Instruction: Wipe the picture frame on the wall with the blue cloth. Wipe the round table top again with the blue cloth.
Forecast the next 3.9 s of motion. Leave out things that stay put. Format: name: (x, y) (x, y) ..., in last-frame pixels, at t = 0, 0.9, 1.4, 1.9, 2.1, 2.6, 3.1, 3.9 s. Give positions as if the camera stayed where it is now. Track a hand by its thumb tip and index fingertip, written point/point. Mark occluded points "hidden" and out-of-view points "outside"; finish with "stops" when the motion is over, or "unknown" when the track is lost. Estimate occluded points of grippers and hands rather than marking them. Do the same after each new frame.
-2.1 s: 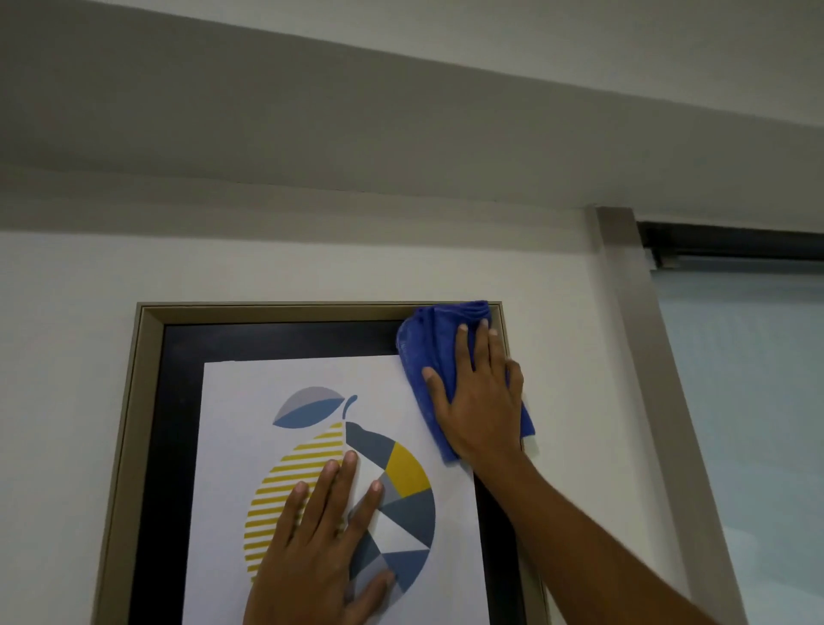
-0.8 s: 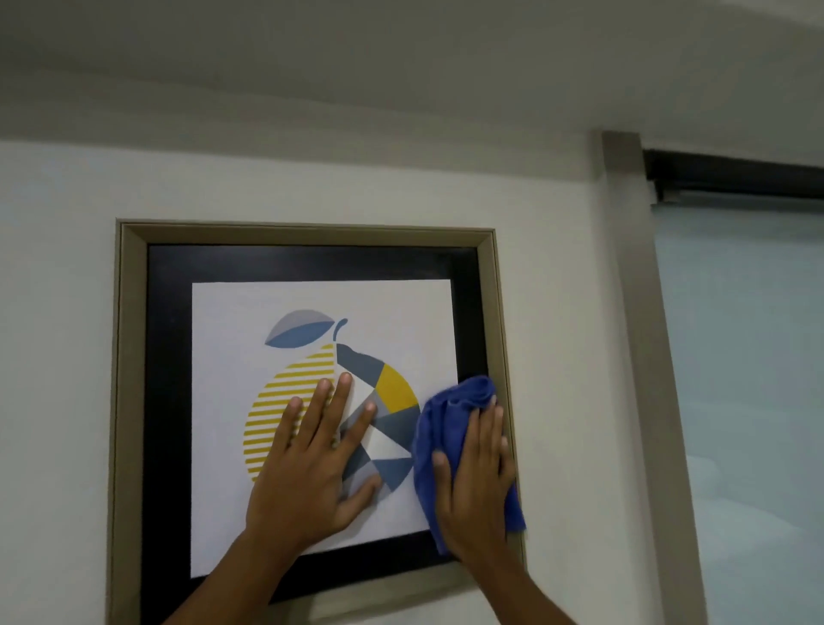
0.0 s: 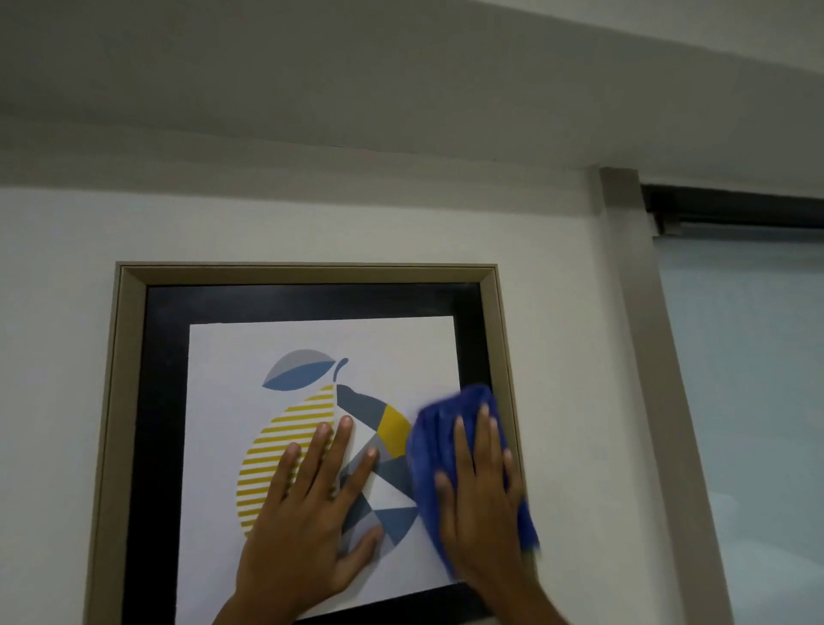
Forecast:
blue cloth: (467, 474) (461, 404) (480, 550) (452, 352) (470, 526) outside outside hidden
left hand: (378, 530)/(363, 450) (375, 523)/(365, 448) (374, 516)/(367, 444) (374, 520)/(364, 446) (372, 518)/(365, 446) outside/(540, 622) outside outside
right hand: (440, 460)/(460, 419) (434, 380)/(459, 334) (440, 549)/(474, 495) (435, 359)/(461, 321) (452, 522)/(478, 467) outside outside outside

